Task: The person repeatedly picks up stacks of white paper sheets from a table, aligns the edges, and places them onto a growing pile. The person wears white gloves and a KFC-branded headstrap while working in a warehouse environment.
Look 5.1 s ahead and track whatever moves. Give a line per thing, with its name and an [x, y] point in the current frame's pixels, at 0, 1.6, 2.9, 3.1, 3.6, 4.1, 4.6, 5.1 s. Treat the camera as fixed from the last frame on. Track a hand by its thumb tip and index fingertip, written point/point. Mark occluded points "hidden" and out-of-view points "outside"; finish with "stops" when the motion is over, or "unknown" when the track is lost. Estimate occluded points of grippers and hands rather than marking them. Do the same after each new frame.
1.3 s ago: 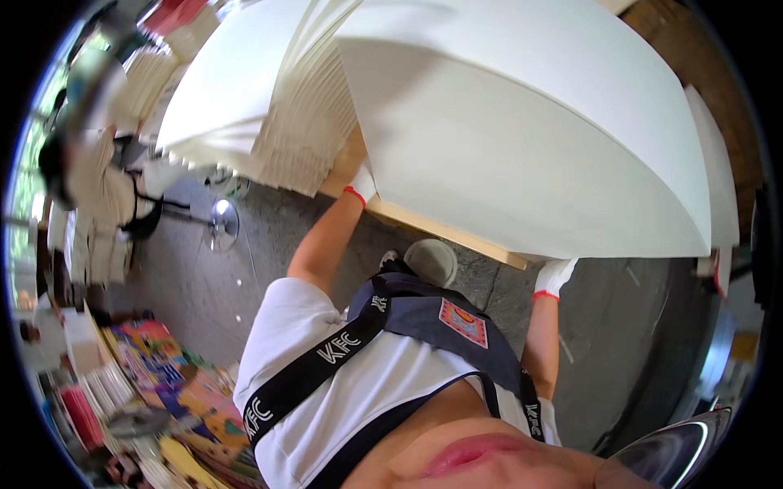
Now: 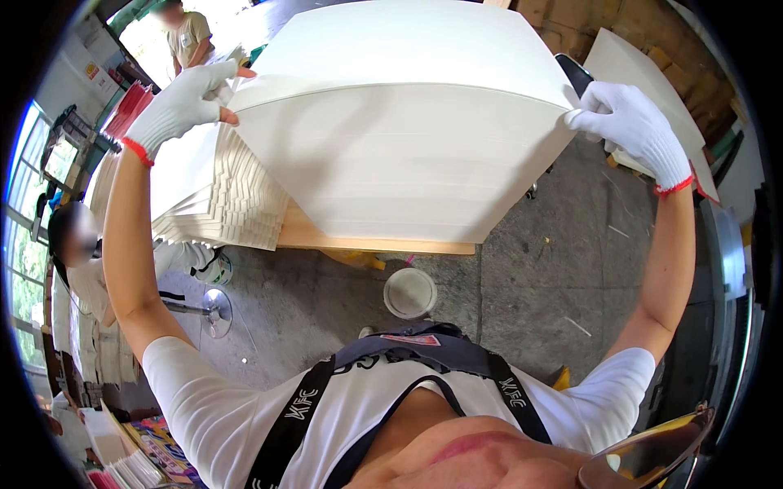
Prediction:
batch of white paper sheets: [404, 46] [390, 23] [390, 22] [393, 20] [387, 20] [394, 20] stops
left hand: [231, 126]/[249, 76] [522, 55]/[533, 47] [535, 73]/[535, 59] [531, 84]/[531, 60] [536, 55]/[544, 47] [532, 82]/[533, 61] [530, 62]/[539, 55] [527, 84]/[531, 61]
right hand: [570, 117]/[594, 123] [595, 42]/[574, 70] [596, 54]/[576, 77] [595, 55]/[574, 75] [591, 49]/[574, 83] [596, 54]/[574, 78] [592, 55]/[575, 88] [593, 55]/[577, 84]

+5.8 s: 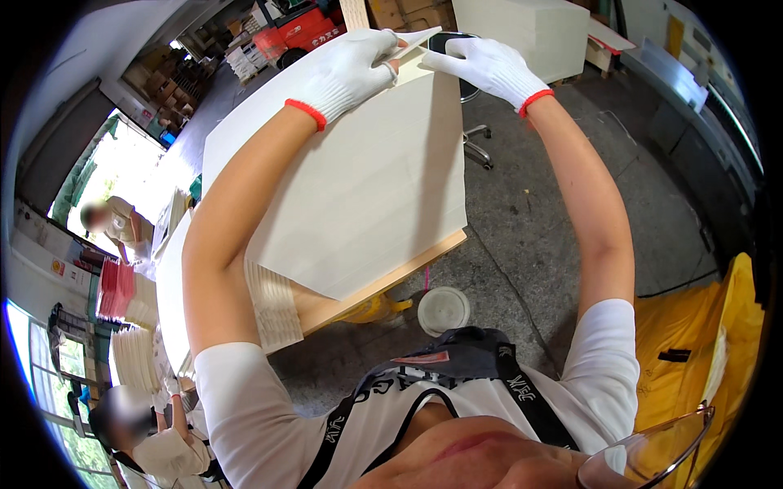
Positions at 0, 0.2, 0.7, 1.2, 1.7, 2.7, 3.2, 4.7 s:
left hand: [393, 67]/[392, 57] [391, 63]/[395, 48] [404, 72]/[404, 58] [409, 69]/[408, 58] [406, 70]/[409, 55] [400, 65]/[405, 56] [393, 81]/[407, 56] [404, 59]/[407, 44]
right hand: [427, 59]/[459, 66] [413, 45]/[435, 40] [432, 26]/[436, 50] [433, 26]/[437, 47] [435, 25]/[440, 50] [433, 28]/[442, 54] [453, 17]/[454, 44] [433, 33]/[441, 56]

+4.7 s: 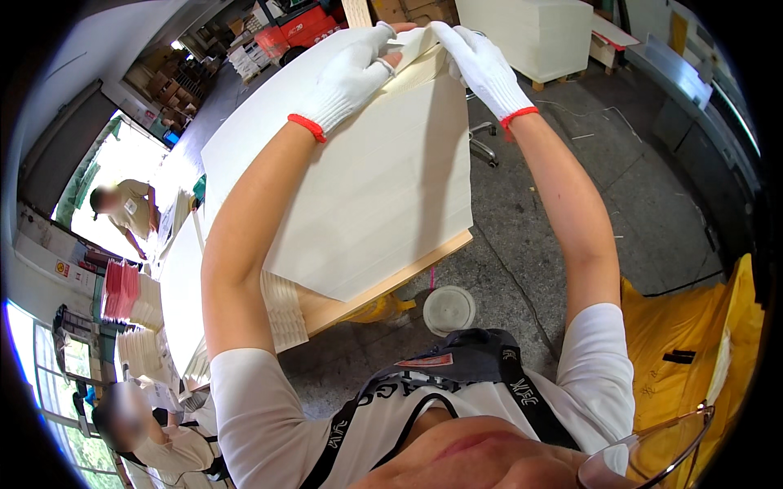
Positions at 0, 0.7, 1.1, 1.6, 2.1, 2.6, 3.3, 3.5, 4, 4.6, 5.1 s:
left hand: [410, 57]/[413, 42] [411, 67]/[413, 55] [411, 73]/[412, 60] [405, 70]/[409, 58] [407, 82]/[417, 57] [402, 73]/[406, 55] [416, 76]/[412, 61] [410, 69]/[409, 51] [416, 74]/[416, 57] [414, 77]/[409, 62] [413, 75]/[418, 63]
right hand: [439, 30]/[448, 54] [442, 31]/[450, 53] [441, 33]/[449, 52] [442, 32]/[453, 58] [454, 28]/[458, 53] [437, 65]/[461, 67] [441, 32]/[446, 50] [444, 31]/[451, 55] [449, 43]/[437, 34] [446, 40]/[438, 37] [443, 35]/[452, 57]

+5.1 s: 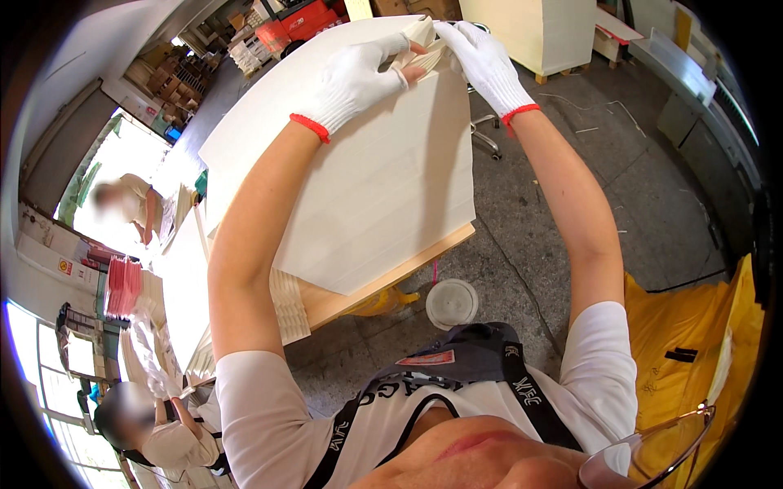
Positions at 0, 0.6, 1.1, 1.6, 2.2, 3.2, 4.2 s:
batch of white paper sheets: [291, 84] [280, 93] [266, 116] [308, 178] [251, 214] [183, 301] hidden
left hand: [411, 66]/[416, 55] [393, 69]/[414, 49] [317, 195]/[309, 187] [217, 236]/[260, 198] [195, 281]/[205, 260] [195, 336]/[197, 331] [361, 335]/[349, 322]
right hand: [441, 26]/[451, 48] outside/[425, 7] [339, 61]/[327, 63] [494, 43]/[479, 43] [349, 34]/[351, 32] [200, 279]/[200, 275] [333, 281]/[332, 274]

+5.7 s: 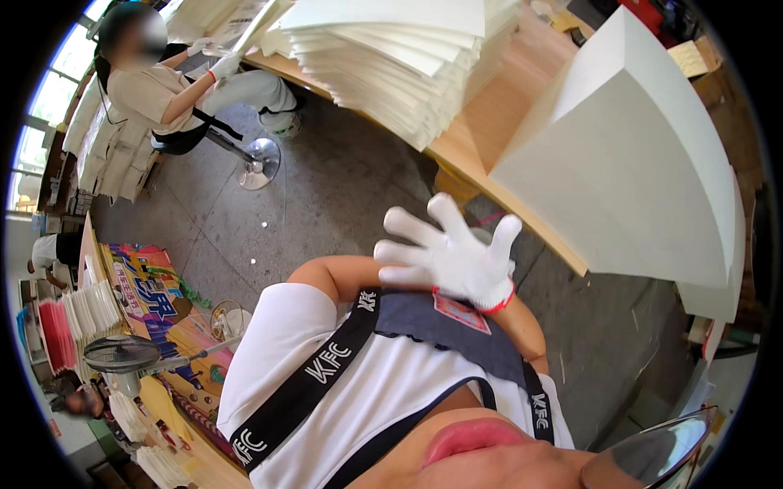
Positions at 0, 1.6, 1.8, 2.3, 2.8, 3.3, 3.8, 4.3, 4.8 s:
left hand: [493, 268]/[501, 261] [535, 304]/[547, 287] [540, 307]/[538, 299] [548, 299]/[550, 285] [716, 128]/[719, 105] [718, 213]/[716, 209] [725, 225]/[729, 225] [728, 245]/[734, 234] [723, 246]/[730, 233]
right hand: [522, 220]/[433, 212] [618, 266]/[594, 211] [620, 260]/[605, 216] [638, 292]/[616, 304] [736, 304]/[732, 291] [727, 254]/[717, 276] [747, 256]/[729, 255] [746, 270]/[731, 261] [745, 268]/[730, 262]

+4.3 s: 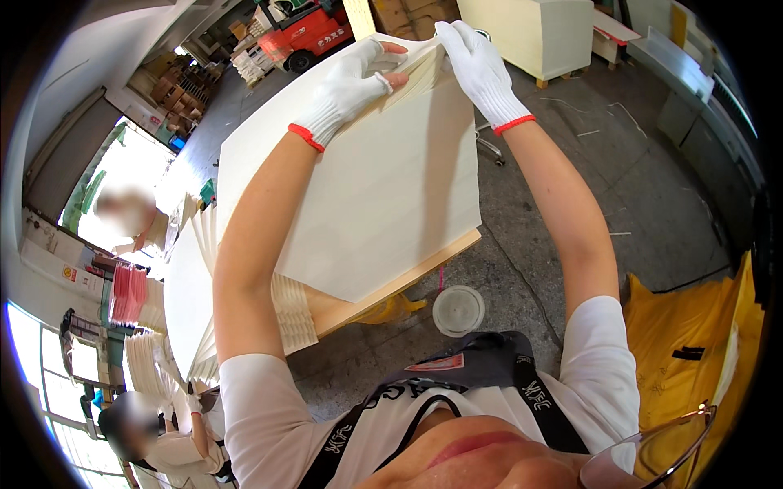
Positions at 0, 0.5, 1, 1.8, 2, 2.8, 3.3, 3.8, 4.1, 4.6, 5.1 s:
left hand: [404, 72]/[402, 52] [410, 78]/[402, 61] [410, 83]/[402, 65] [412, 74]/[409, 63] [402, 65]/[409, 54] [405, 80]/[416, 53] [395, 74]/[401, 59] [413, 79]/[410, 64] [415, 83]/[408, 61] [410, 84]/[414, 70] [404, 73]/[412, 60]
right hand: [441, 25]/[449, 47] [440, 27]/[451, 50] [442, 28]/[450, 48] [443, 29]/[449, 48] [438, 30]/[445, 47] [461, 32]/[473, 49] [434, 62]/[457, 55] [446, 32]/[447, 52] [447, 34]/[448, 52] [444, 35]/[453, 56] [444, 35]/[452, 58]

